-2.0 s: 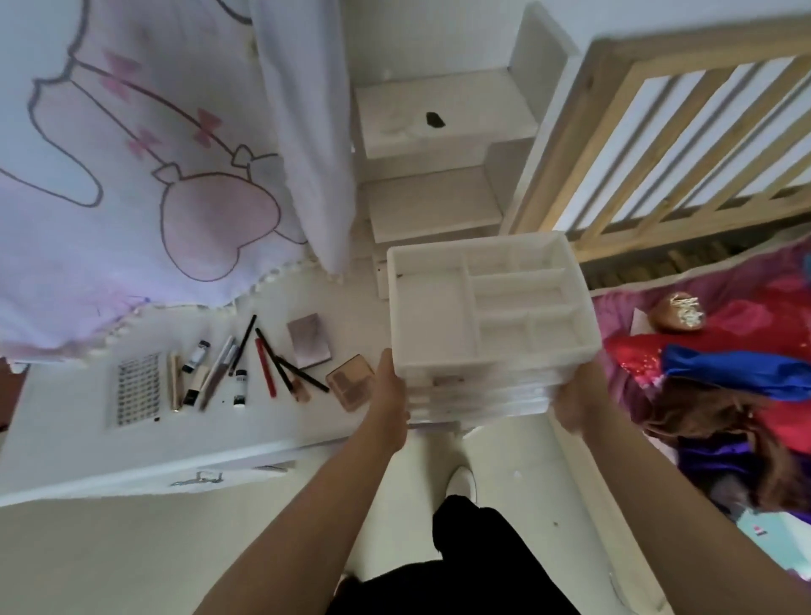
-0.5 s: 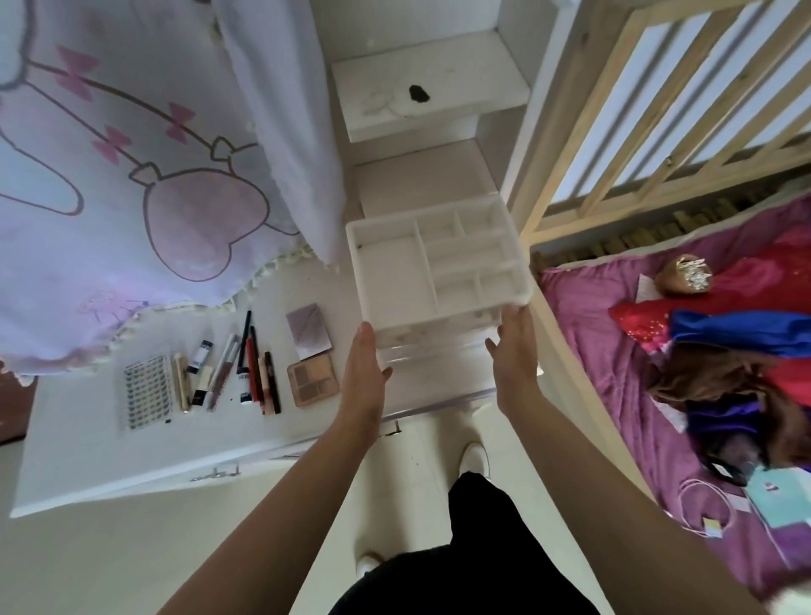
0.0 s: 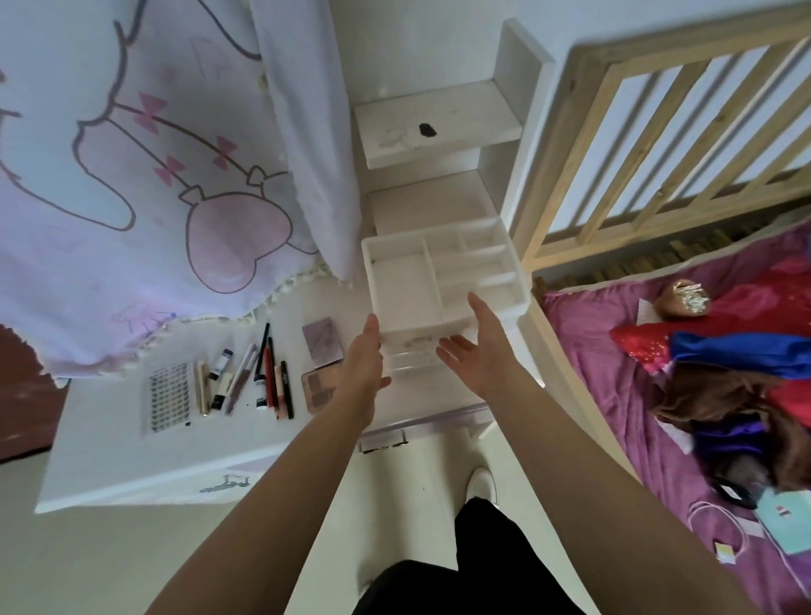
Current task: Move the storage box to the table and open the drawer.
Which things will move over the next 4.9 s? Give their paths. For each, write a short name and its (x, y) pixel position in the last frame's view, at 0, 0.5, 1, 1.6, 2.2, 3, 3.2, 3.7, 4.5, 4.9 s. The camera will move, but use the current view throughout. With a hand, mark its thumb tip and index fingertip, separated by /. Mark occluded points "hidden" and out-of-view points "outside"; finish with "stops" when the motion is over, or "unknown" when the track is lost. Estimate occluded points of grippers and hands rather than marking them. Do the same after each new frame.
clear plastic drawer: (444, 339) (444, 339) (444, 339) (448, 345) (463, 374) stops
white oval cosmetic bottle: hidden hidden hidden hidden (506, 359) hidden hidden hidden (297, 353) (318, 359)
left hand: (370, 315)/(376, 331) (380, 321)/(373, 339) (382, 322)/(372, 344) (381, 320)/(365, 341) (382, 322)/(381, 349) (454, 384)/(427, 345) (448, 386)/(440, 331) (441, 385)/(438, 348) (256, 393)/(222, 374) (212, 381)/(184, 377)
right hand: (460, 296)/(463, 312) (460, 308)/(462, 318) (462, 319)/(464, 324) (467, 338)/(471, 332) (472, 394)/(504, 400) (480, 368)/(502, 328) (495, 369)/(490, 334) (466, 379)/(468, 341) (285, 318)/(295, 310) (311, 354)/(314, 361)

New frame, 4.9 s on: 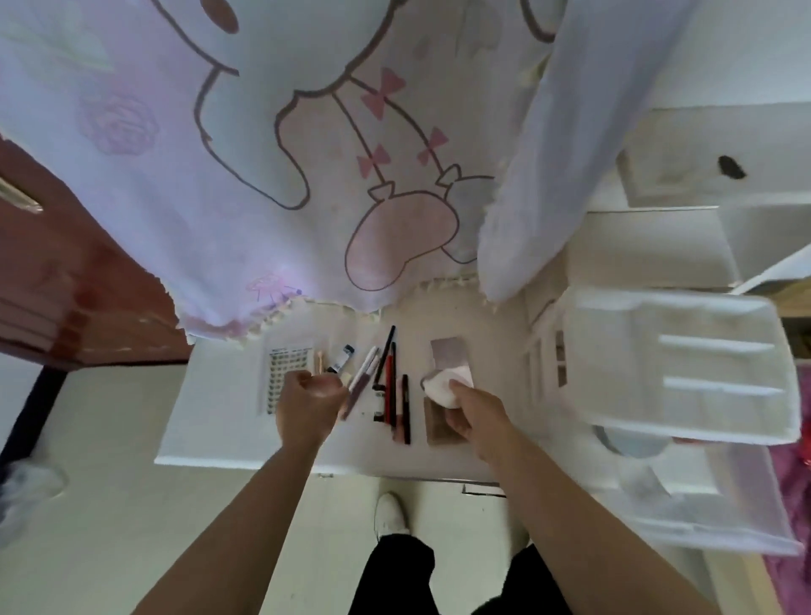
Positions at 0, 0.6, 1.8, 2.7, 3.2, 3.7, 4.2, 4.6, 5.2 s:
white oval cosmetic bottle: (446, 385) (414, 354) stops
round lavender-grey compact: (631, 440) (631, 440) (631, 440) hidden hidden hidden (587, 443) (347, 395) (292, 375)
small pink bottle with silver cap: hidden hidden (681, 479) (675, 468) (671, 462) (695, 472) (740, 441) (448, 384) (399, 384)
left hand: (346, 394)/(315, 377) (352, 335)/(348, 342) (631, 561)/(635, 450) (624, 504)/(620, 444) (597, 494)/(620, 450) (582, 490)/(634, 454) (606, 493)/(614, 412) (365, 421)/(336, 370) (310, 380)/(280, 359)
right hand: (449, 387)/(450, 394) (462, 400)/(466, 386) (680, 511)/(690, 474) (629, 491)/(663, 479) (682, 472)/(682, 443) (689, 499)/(702, 452) (710, 463)/(738, 413) (438, 407)/(438, 363) (403, 368)/(423, 345)

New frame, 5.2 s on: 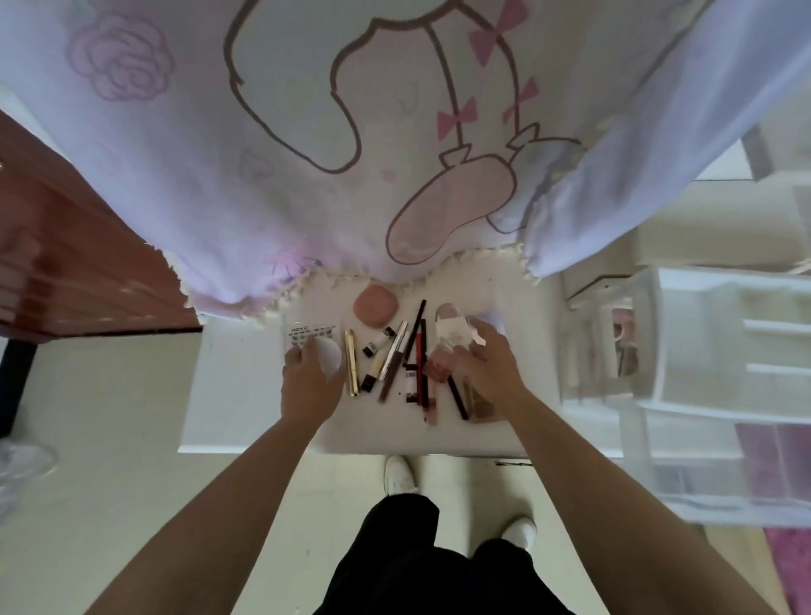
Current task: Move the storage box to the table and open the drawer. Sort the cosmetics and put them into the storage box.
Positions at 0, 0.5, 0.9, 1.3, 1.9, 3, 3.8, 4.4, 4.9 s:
white plastic storage box: (716, 349) (716, 349) (716, 349) (716, 349) (716, 349) (716, 349) (736, 344) stops
clear plastic drawer: (722, 467) (722, 467) (722, 467) (741, 488) (718, 466) (714, 407) stops
clear plastic drawer: hidden hidden hidden hidden hidden (677, 418) (692, 450) (701, 458) (701, 458)
left hand: (348, 363)/(311, 340) (441, 355)/(420, 319) (685, 448)/(595, 401) (650, 482)/(650, 466) (658, 442)/(624, 428) (679, 410)/(658, 354) (676, 403)/(675, 389) (642, 496)/(639, 468) (644, 485)/(634, 445)
right hand: (451, 349)/(467, 323) (553, 365)/(543, 354) (743, 516)/(730, 493) (762, 558)/(738, 541) (746, 501)/(745, 483) (684, 419)/(675, 417) (680, 481)/(679, 480) (745, 495)/(751, 536) (705, 473)/(688, 400)

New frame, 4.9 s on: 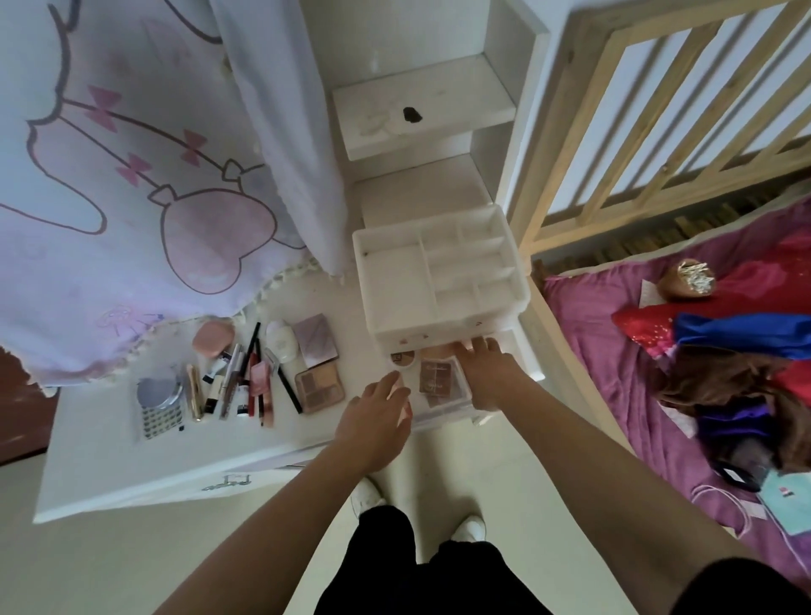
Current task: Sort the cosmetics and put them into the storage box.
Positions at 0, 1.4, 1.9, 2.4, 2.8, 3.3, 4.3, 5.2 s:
peach cosmetic tube: (438, 351) (498, 356) (304, 366) (270, 350) (258, 349) stops
black and silver square compact: hidden (518, 401) (328, 412) (267, 388) (242, 376) stops
small clear-cased eyeshadow palette: (435, 378) (438, 389) (262, 410) (205, 400) (205, 368) stops
small round cosmetic jar: (403, 358) (403, 358) (403, 358) (403, 358) (403, 358) (403, 358) (437, 368) (435, 386)
left hand: (409, 413)/(407, 384) (435, 415)/(437, 363) (286, 425)/(258, 389) (214, 403)/(203, 394) (212, 393)/(198, 374) (348, 387)/(344, 371) (399, 402)/(396, 397) (401, 415)/(395, 374)
right hand: (483, 393)/(456, 337) (487, 382)/(520, 371) (295, 398)/(323, 382) (250, 361)/(275, 360) (293, 348)/(297, 344) (437, 382)/(442, 359) (456, 379)/(442, 354) (431, 390)/(463, 337)

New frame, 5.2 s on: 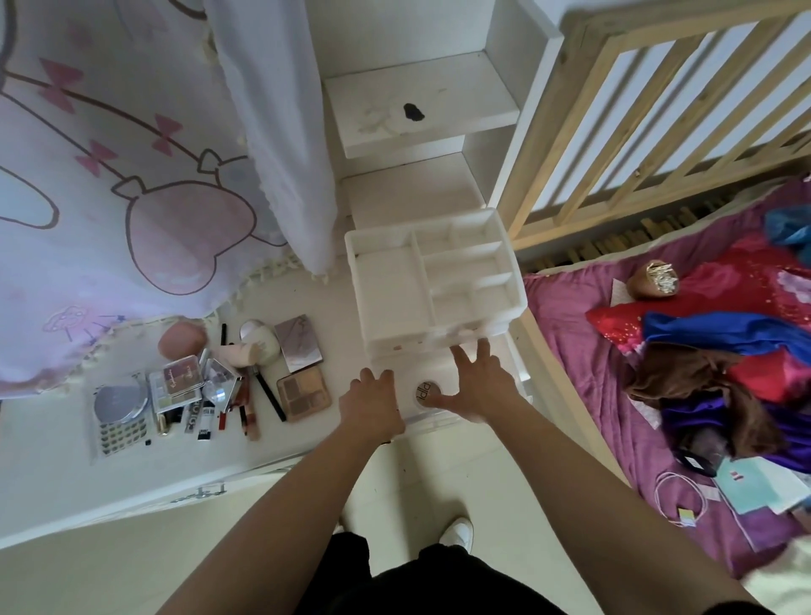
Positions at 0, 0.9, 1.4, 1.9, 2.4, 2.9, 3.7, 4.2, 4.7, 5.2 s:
clear plastic drawer: (446, 383) (446, 383) (446, 383) (446, 383) (446, 383) (446, 383) (446, 383) (452, 381) (439, 355) (445, 354)
pink lip pencil: hidden (396, 395) (377, 383) (318, 386) (216, 408) (170, 360) (172, 320) stops
small round cosmetic jar: (428, 392) (427, 400) (403, 400) (405, 385) (294, 388) (265, 373) stops
left hand: (394, 422)/(386, 380) (399, 391)/(385, 384) (368, 392)/(359, 395) (313, 395)/(302, 404) (199, 414)/(192, 430) (154, 389)/(159, 378) (341, 400)/(326, 396) (403, 420)/(397, 415) (396, 382)/(390, 371) (389, 387)/(377, 362)
right hand: (425, 396)/(455, 341) (430, 409)/(449, 376) (402, 419)/(421, 378) (398, 409)/(401, 381) (277, 411)/(292, 391) (265, 388)/(280, 374) (466, 389)/(502, 361) (481, 383)/(479, 382) (460, 349)/(458, 344) (478, 367)/(507, 345)

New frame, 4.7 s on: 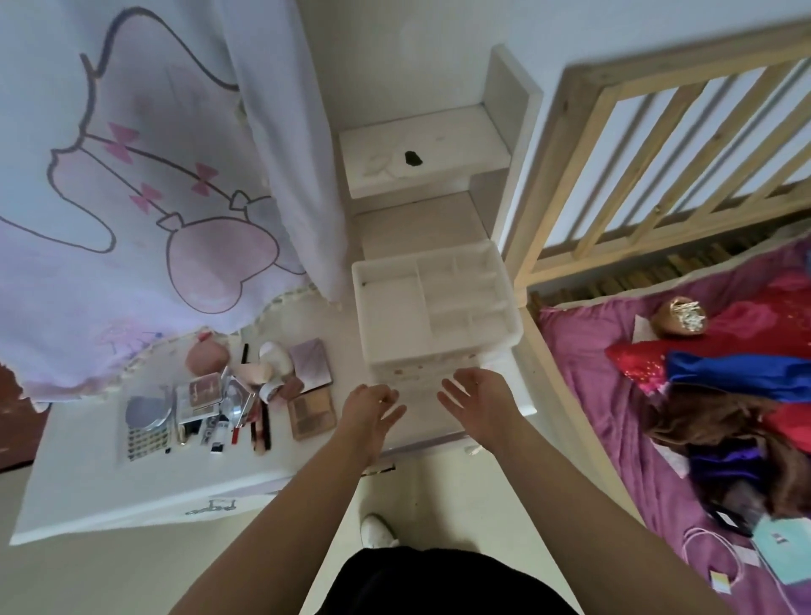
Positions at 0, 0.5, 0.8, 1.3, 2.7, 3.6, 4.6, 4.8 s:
clear plastic drawer: hidden (444, 395) (442, 397) (449, 410) (451, 418) (458, 429) stops
brown nine-pan eyeshadow palette: hidden hidden hidden (435, 403) (475, 418) (399, 440) (196, 393) (196, 393)
foundation bottle with black cap: hidden hidden hidden hidden (437, 398) (437, 398) (428, 416) (429, 417)
left hand: (394, 404)/(388, 393) (390, 410)/(381, 385) (393, 420)/(379, 385) (415, 455)/(390, 425) (402, 463)/(406, 463) (386, 425)/(390, 429) (299, 448)/(290, 442) (373, 450)/(378, 462)
right hand: (458, 376)/(456, 371) (478, 396)/(510, 376) (480, 389)/(486, 362) (506, 430)/(507, 400) (475, 429)/(489, 430) (423, 457)/(415, 442) (426, 422)/(461, 408) (440, 426)/(459, 411)

